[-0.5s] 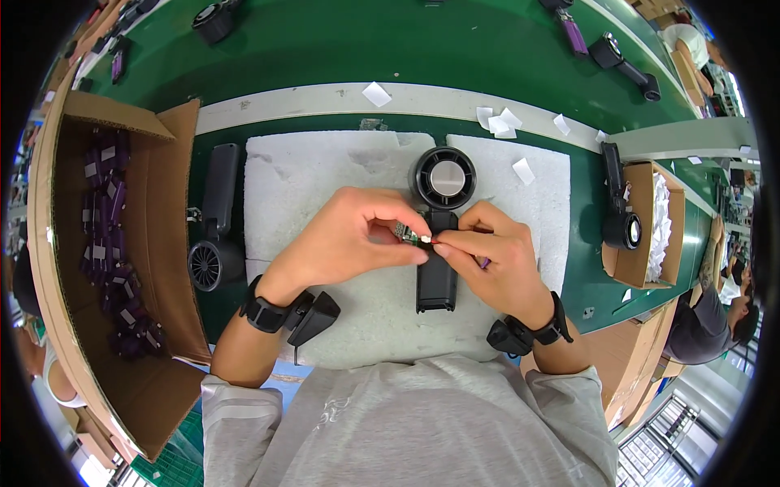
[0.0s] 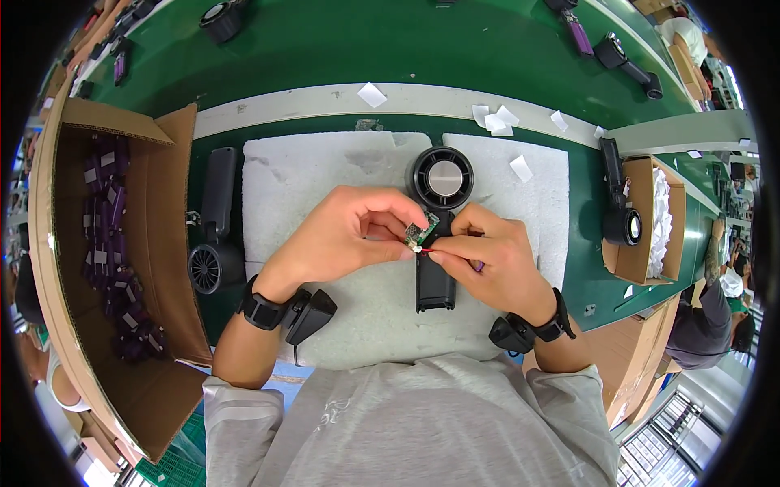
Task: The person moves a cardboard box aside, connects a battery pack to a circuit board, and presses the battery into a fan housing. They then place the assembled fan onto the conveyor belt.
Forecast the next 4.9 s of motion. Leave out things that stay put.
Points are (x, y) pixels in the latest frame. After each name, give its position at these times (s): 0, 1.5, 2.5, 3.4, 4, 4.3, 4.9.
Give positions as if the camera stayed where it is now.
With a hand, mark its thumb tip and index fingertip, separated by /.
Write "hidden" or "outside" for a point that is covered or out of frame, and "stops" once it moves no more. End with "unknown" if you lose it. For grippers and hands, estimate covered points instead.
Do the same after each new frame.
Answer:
small green circuit board: (422, 231) (438, 226) (444, 228) (433, 233) (445, 238) stops
left hand: (406, 256)/(425, 231) (407, 240)/(434, 214) (410, 239)/(432, 220) (415, 243)/(430, 223) (411, 245)/(447, 230) (420, 251)/(453, 233) (429, 247)/(454, 231)
right hand: (437, 258)/(434, 247) (434, 237)/(450, 212) (434, 239)/(440, 211) (446, 242)/(444, 228) (451, 251)/(465, 224) (476, 278)/(479, 260) (502, 278)/(505, 271)

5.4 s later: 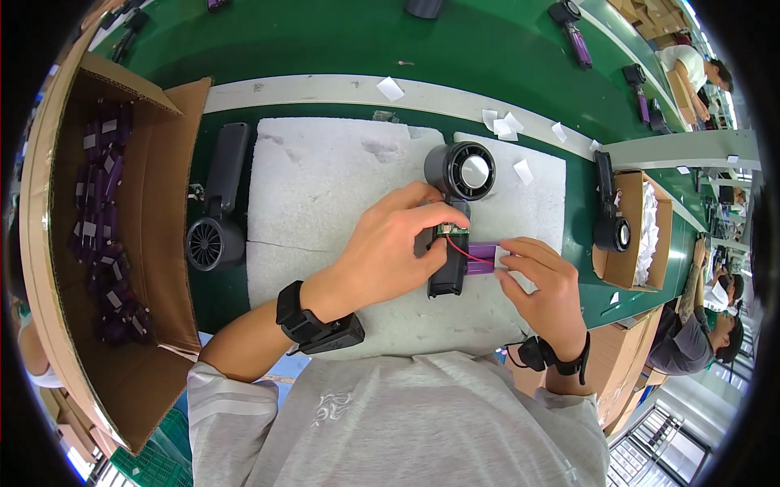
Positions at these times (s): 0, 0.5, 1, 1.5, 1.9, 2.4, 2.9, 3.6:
purple battery pack: (489, 258) (488, 256) (483, 259) (483, 259) (485, 258) (479, 250) (475, 295) (452, 275)
left hand: (437, 240)/(458, 222) (434, 244)/(458, 223) (429, 234)/(453, 222) (431, 235)/(455, 223) (427, 237)/(456, 222) (423, 232)/(452, 217) (432, 241)/(452, 215) (429, 238)/(451, 215)
right hand: (503, 271)/(508, 260) (500, 272)/(503, 265) (529, 250)/(537, 237) (496, 275)/(503, 264) (514, 263)/(515, 255) (486, 264)/(480, 236) (485, 346)/(458, 266) (454, 311)/(450, 243)

